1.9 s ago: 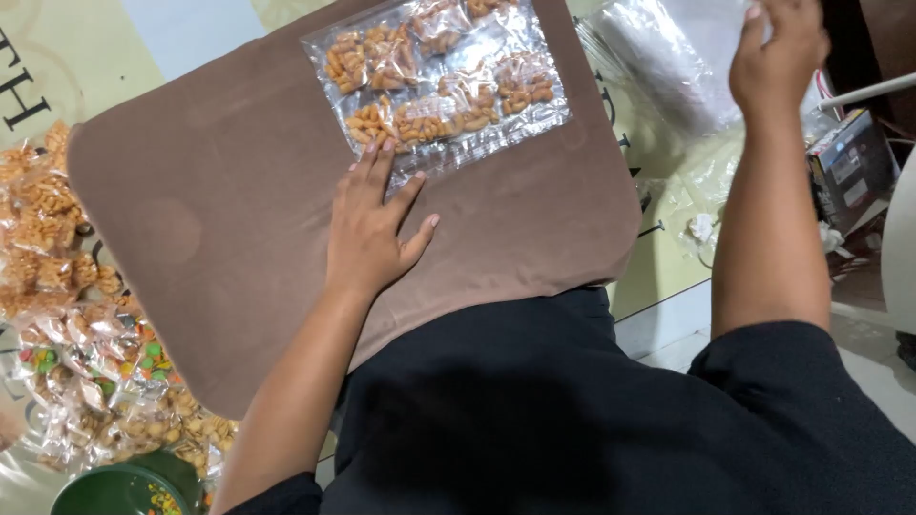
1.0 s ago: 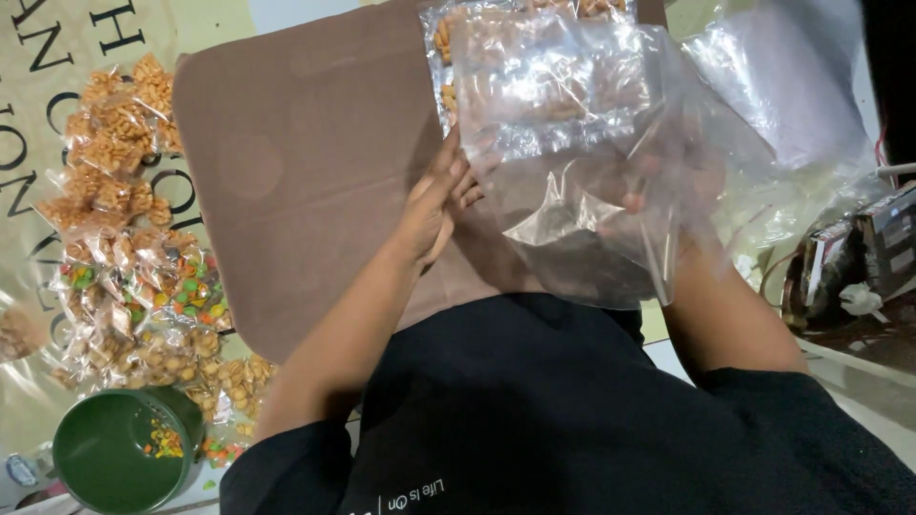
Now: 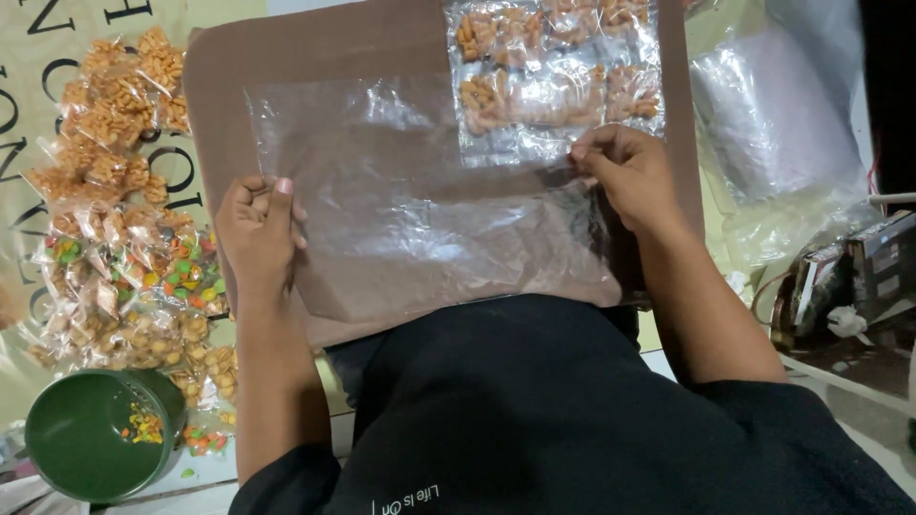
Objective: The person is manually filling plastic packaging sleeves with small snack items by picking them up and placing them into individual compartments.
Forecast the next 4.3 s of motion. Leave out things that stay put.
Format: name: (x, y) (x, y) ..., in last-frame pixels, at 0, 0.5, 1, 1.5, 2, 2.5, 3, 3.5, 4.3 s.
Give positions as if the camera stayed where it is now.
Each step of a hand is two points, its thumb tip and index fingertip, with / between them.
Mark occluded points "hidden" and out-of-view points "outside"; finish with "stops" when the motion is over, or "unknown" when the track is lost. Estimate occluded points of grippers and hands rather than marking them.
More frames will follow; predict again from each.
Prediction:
large clear plastic sleeve: (437, 200) (430, 175) (418, 263) (399, 133) (374, 181) (375, 191) (376, 188) stops
left hand: (281, 179)/(279, 183) (266, 186)/(259, 187) (221, 263)/(199, 267) (112, 129)/(109, 125) (184, 226)/(190, 210) (266, 259)/(240, 231) (403, 273)/(340, 216) (374, 272)/(305, 217) (158, 177)/(88, 153)
right hand: (574, 148)/(577, 140) (585, 139)/(600, 137) (612, 270)/(604, 252) (637, 101)/(645, 80) (532, 238)/(524, 232) (529, 255)/(502, 220) (513, 247)/(509, 169) (514, 222)/(504, 191) (475, 230)/(465, 190)

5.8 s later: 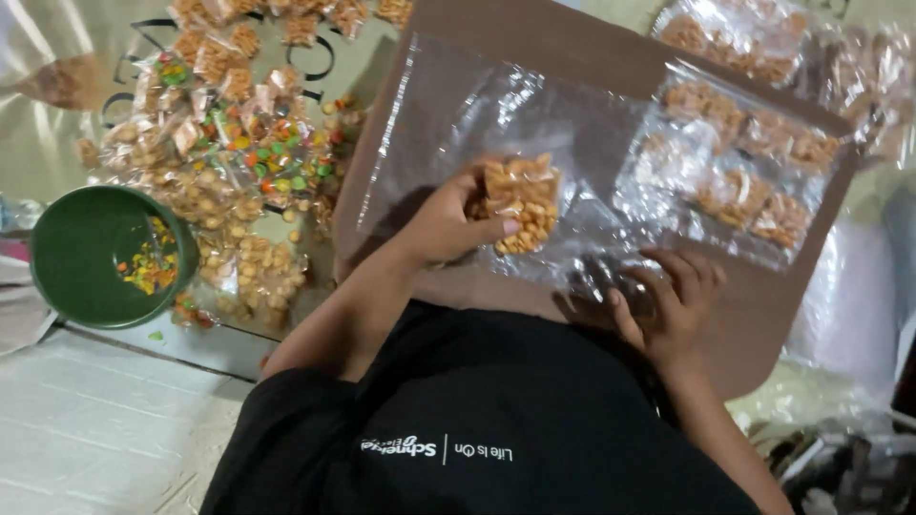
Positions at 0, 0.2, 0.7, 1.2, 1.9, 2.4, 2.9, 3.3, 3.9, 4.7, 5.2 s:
small packet of orange snacks: (524, 226) (574, 282) (620, 279) (607, 304) (602, 319) (589, 329) (579, 337) (576, 332) (730, 289) stops
small packet of orange snacks: (521, 193) (579, 252) (546, 164) (529, 171) (529, 171) (529, 171) (529, 171) (529, 171) (532, 171) (605, 224) (605, 289)
small packet of orange snacks: (518, 179) (574, 244) (518, 178) (463, 158) stops
left hand: (516, 232)/(514, 176) (572, 290)/(576, 231) (551, 195)/(548, 147) (603, 311)/(602, 256) (588, 318)/(592, 297) (590, 306)/(589, 305) (565, 313)/(577, 253) (560, 336)/(569, 316) (504, 198)/(536, 165) (581, 239)/(592, 208) (597, 300)/(599, 274)
right hand: (612, 291)/(628, 267) (605, 296)/(625, 256) (640, 280)/(652, 262) (623, 304)/(636, 284) (646, 289)/(619, 288) (627, 310)/(619, 300) (617, 321)/(606, 309) (590, 353)/(597, 327) (748, 301)/(756, 295) (653, 307)/(671, 277) (603, 312)/(629, 294)

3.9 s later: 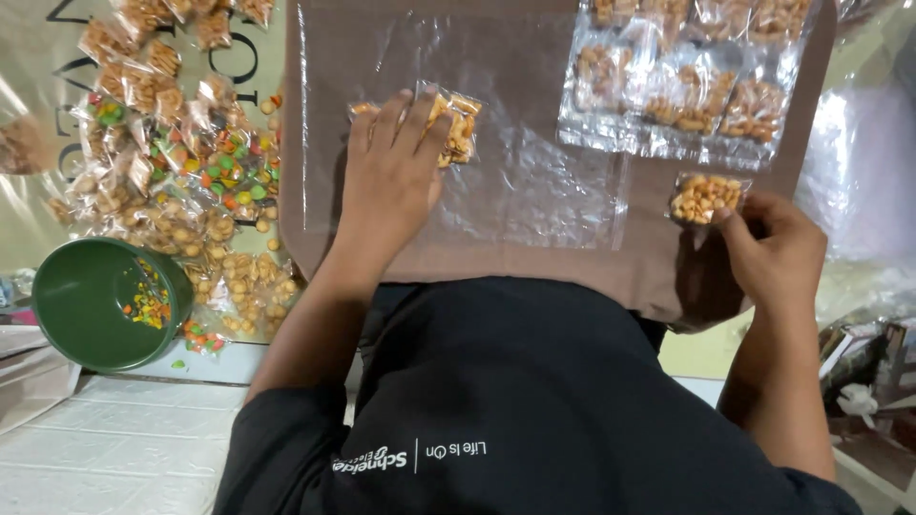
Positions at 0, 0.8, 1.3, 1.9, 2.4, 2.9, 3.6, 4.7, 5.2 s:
small packet of orange snacks: (449, 126) (522, 169) (547, 236) (552, 250) (558, 257) (613, 248) (763, 205) (750, 197) (756, 205)
small packet of orange snacks: (453, 142) (453, 142) (453, 142) (453, 142) (453, 142) (453, 142) (453, 142) (456, 133) (538, 214)
left hand: (432, 162)/(449, 120) (499, 192)/(509, 153) (538, 250)/(539, 220) (554, 260)/(552, 251) (552, 259)/(554, 241) (559, 284)/(566, 220) (558, 286)/(567, 231) (446, 167)/(447, 137) (508, 215)/(523, 201)
right hand: (724, 208)/(735, 199) (601, 243)/(617, 205) (556, 259)/(580, 233) (559, 262)/(564, 238) (563, 263)/(564, 246) (627, 257)/(627, 239) (762, 233)/(764, 220) (708, 233)/(720, 219) (598, 264)/(607, 224)

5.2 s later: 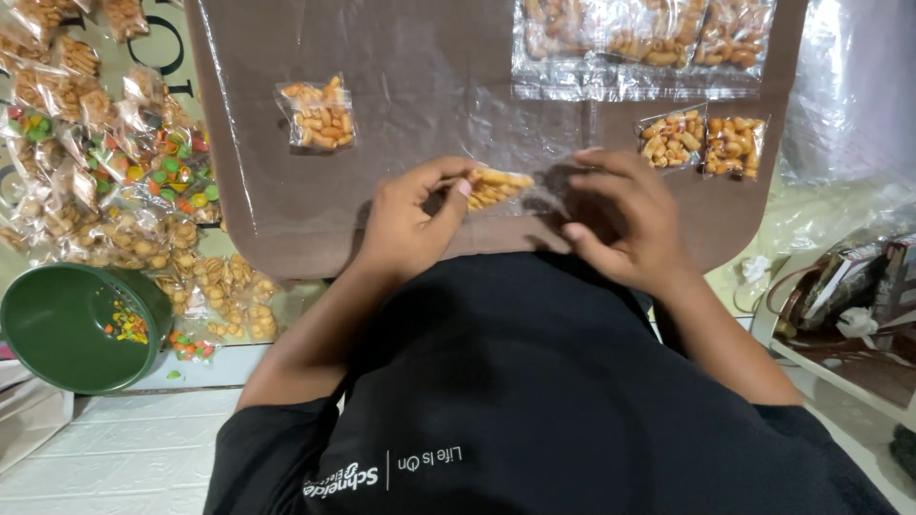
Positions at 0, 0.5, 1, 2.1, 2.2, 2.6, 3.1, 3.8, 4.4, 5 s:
small packet of orange snacks: (495, 186) (547, 228) (697, 201) stops
small packet of orange snacks: (318, 114) (318, 114) (318, 114) (538, 250) (541, 232) (547, 239) (537, 228) (534, 243) (535, 272) (541, 263)
left hand: (464, 190)/(480, 171) (536, 252)/(540, 199) (370, 162)/(347, 142) (505, 237)/(534, 221) (508, 235)/(529, 210) (506, 237)/(518, 232) (475, 195)/(472, 195) (512, 233)/(514, 226) (517, 247)/(523, 257) (526, 239)/(530, 234)
right hand: (569, 231)/(575, 186) (549, 242)/(556, 216) (709, 204)/(711, 198) (534, 278)/(537, 205) (548, 261)/(543, 214) (547, 262)/(540, 180) (543, 250)/(555, 199) (555, 236)/(541, 216) (570, 257)/(573, 250) (559, 242)/(554, 236)

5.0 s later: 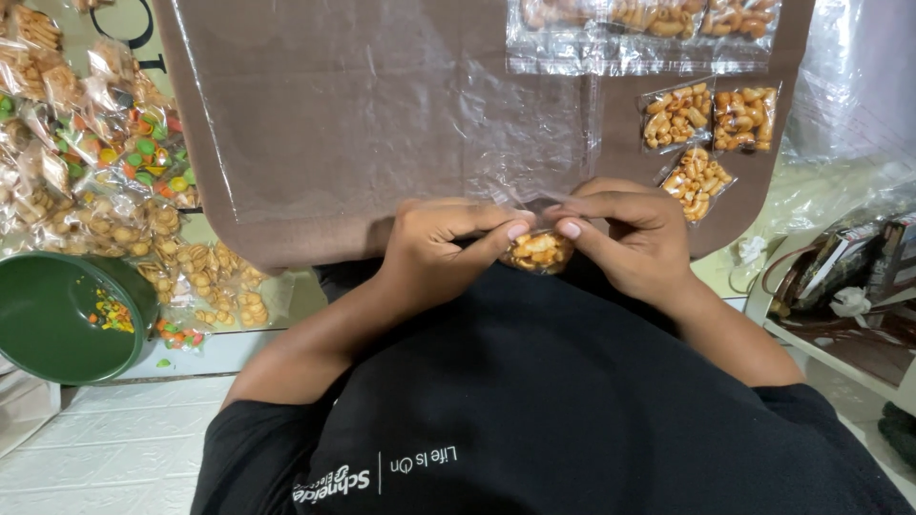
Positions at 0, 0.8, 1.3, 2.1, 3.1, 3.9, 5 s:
large clear plastic sleeve: (401, 89) (401, 89) (401, 89) (401, 89) (401, 89) (405, 71) (415, 89)
small packet of orange snacks: (538, 248) (531, 260) (534, 263) (544, 256) (549, 233) (679, 178) (611, 146)
left hand: (523, 222)/(526, 217) (518, 220)/(514, 196) (515, 242)/(522, 219) (515, 261)/(530, 226) (506, 221)/(496, 233) (562, 137)/(580, 126) (563, 166)/(567, 173)
right hand: (558, 225)/(552, 218) (553, 221)/(551, 211) (551, 235)/(545, 229) (541, 282)/(548, 225) (542, 255)/(548, 230) (649, 189)/(678, 165) (623, 154)/(618, 144)

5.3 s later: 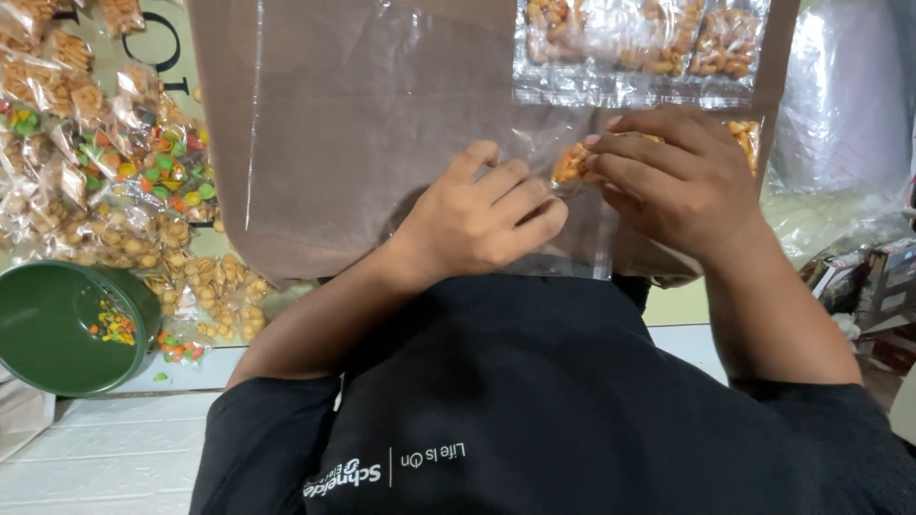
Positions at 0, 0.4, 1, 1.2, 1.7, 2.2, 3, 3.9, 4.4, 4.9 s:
large clear plastic sleeve: (429, 136) (424, 142) (416, 142) (409, 135) (389, 148) (363, 150) (380, 143) (375, 130) (408, 134) (392, 132)
small packet of orange snacks: (575, 164) (576, 168) (531, 150) (510, 153) (429, 134) (357, 113) (331, 100) (266, 48) (295, 56) (255, 38)
left hand: (550, 185)/(546, 205) (547, 212)/(545, 224) (594, 267)/(590, 247) (587, 266)/(584, 248) (576, 268)/(577, 253) (564, 257)/(568, 249) (343, 177)/(252, 109) (346, 180)/(242, 115) (375, 200)/(282, 112) (372, 198)/(279, 111)
right hand: (589, 170)/(596, 157) (591, 174)/(596, 160) (560, 175)/(551, 160) (563, 195)/(552, 175) (482, 208)/(444, 147) (409, 208)/(371, 130) (393, 184)/(352, 116) (333, 156)/(309, 75) (357, 163)/(333, 85) (318, 139)/(291, 63)

